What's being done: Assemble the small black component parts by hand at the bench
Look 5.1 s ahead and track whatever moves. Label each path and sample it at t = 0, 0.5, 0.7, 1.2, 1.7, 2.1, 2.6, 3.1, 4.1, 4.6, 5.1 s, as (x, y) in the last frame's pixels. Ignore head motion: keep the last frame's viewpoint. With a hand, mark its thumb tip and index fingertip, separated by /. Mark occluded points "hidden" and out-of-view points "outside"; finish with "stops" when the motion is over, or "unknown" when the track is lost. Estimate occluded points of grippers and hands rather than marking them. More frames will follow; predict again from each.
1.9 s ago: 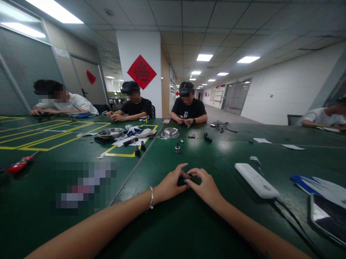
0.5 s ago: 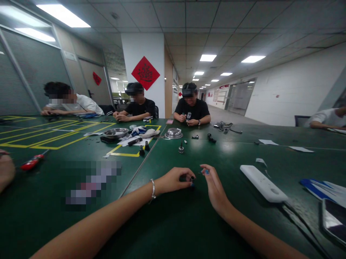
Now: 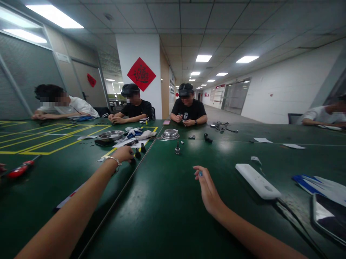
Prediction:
black plastic fitting: (152, 162) (132, 151) (131, 150) (127, 147) stops
black plastic fitting: (138, 155) (138, 155) (138, 155) hidden hidden hidden (141, 152) hidden hidden (188, 179) (187, 181)
small metal clip: hidden hidden hidden hidden hidden hidden hidden (151, 150) (178, 165) hidden hidden
right hand: (201, 174)/(194, 169) (199, 172)/(193, 172) (200, 173)/(192, 172) (199, 173)/(192, 174) (197, 176)/(190, 178) (197, 178)/(190, 177) (194, 182)/(189, 178) (195, 181)/(188, 178) (194, 182)/(188, 176) (195, 188)/(190, 176) (192, 189)/(186, 180)

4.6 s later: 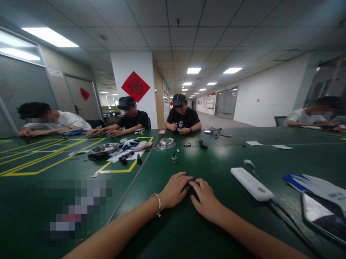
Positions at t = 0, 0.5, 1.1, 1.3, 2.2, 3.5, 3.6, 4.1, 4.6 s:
black plastic fitting: (186, 189) (186, 191) (179, 180) (182, 184) (185, 189) hidden hidden (120, 166) (120, 166)
left hand: (189, 189)/(194, 180) (183, 180)/(187, 174) (184, 185)/(183, 180) (187, 190)/(186, 176) (191, 197)/(194, 177) unknown
right hand: (194, 197)/(188, 185) (191, 198)/(185, 189) (195, 186)/(190, 180) (196, 184)/(193, 180) (192, 189)/(191, 182) (198, 188)/(191, 180) (199, 189)/(192, 180) (198, 186)/(192, 181) (196, 190)/(189, 186)

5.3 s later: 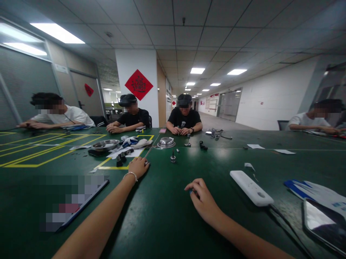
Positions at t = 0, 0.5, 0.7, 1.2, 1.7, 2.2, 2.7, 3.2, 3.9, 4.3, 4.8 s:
black plastic fitting: hidden hidden hidden hidden hidden hidden (182, 195) (173, 192) (173, 194) (177, 196) (173, 191)
small metal clip: (147, 163) (165, 166) (170, 169) (174, 169) hidden hidden hidden (183, 183) (189, 186) (189, 190) (190, 190)
left hand: (148, 164)/(146, 163) (165, 170)/(167, 166) (169, 179)/(171, 172) (175, 183)/(176, 170) (179, 173)/(180, 164) (182, 185)/(185, 178) (177, 207)/(185, 187) (172, 195)/(179, 184) (173, 199)/(182, 194) (177, 203)/(187, 191) (176, 191)/(180, 181)
right hand: (192, 192)/(186, 191) (192, 194)/(185, 193) (192, 195)/(184, 193) (192, 190)/(185, 186) (192, 190)/(185, 186) (194, 191)/(186, 185) (188, 202)/(181, 192) (187, 200)/(180, 187) (192, 195)/(187, 186) (194, 195)/(189, 193) (192, 192)/(185, 190)

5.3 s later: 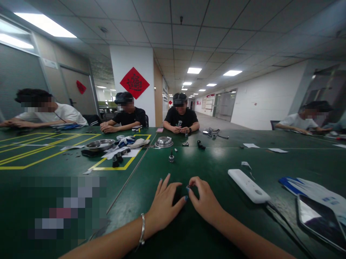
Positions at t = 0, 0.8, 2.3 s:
black plastic fitting: (177, 196) (177, 198) (166, 177)
left hand: (182, 200)/(182, 188) (181, 205)/(180, 179) (171, 178)/(172, 174)
right hand: (191, 191)/(188, 187) (186, 194)/(182, 184) (191, 188)/(187, 178)

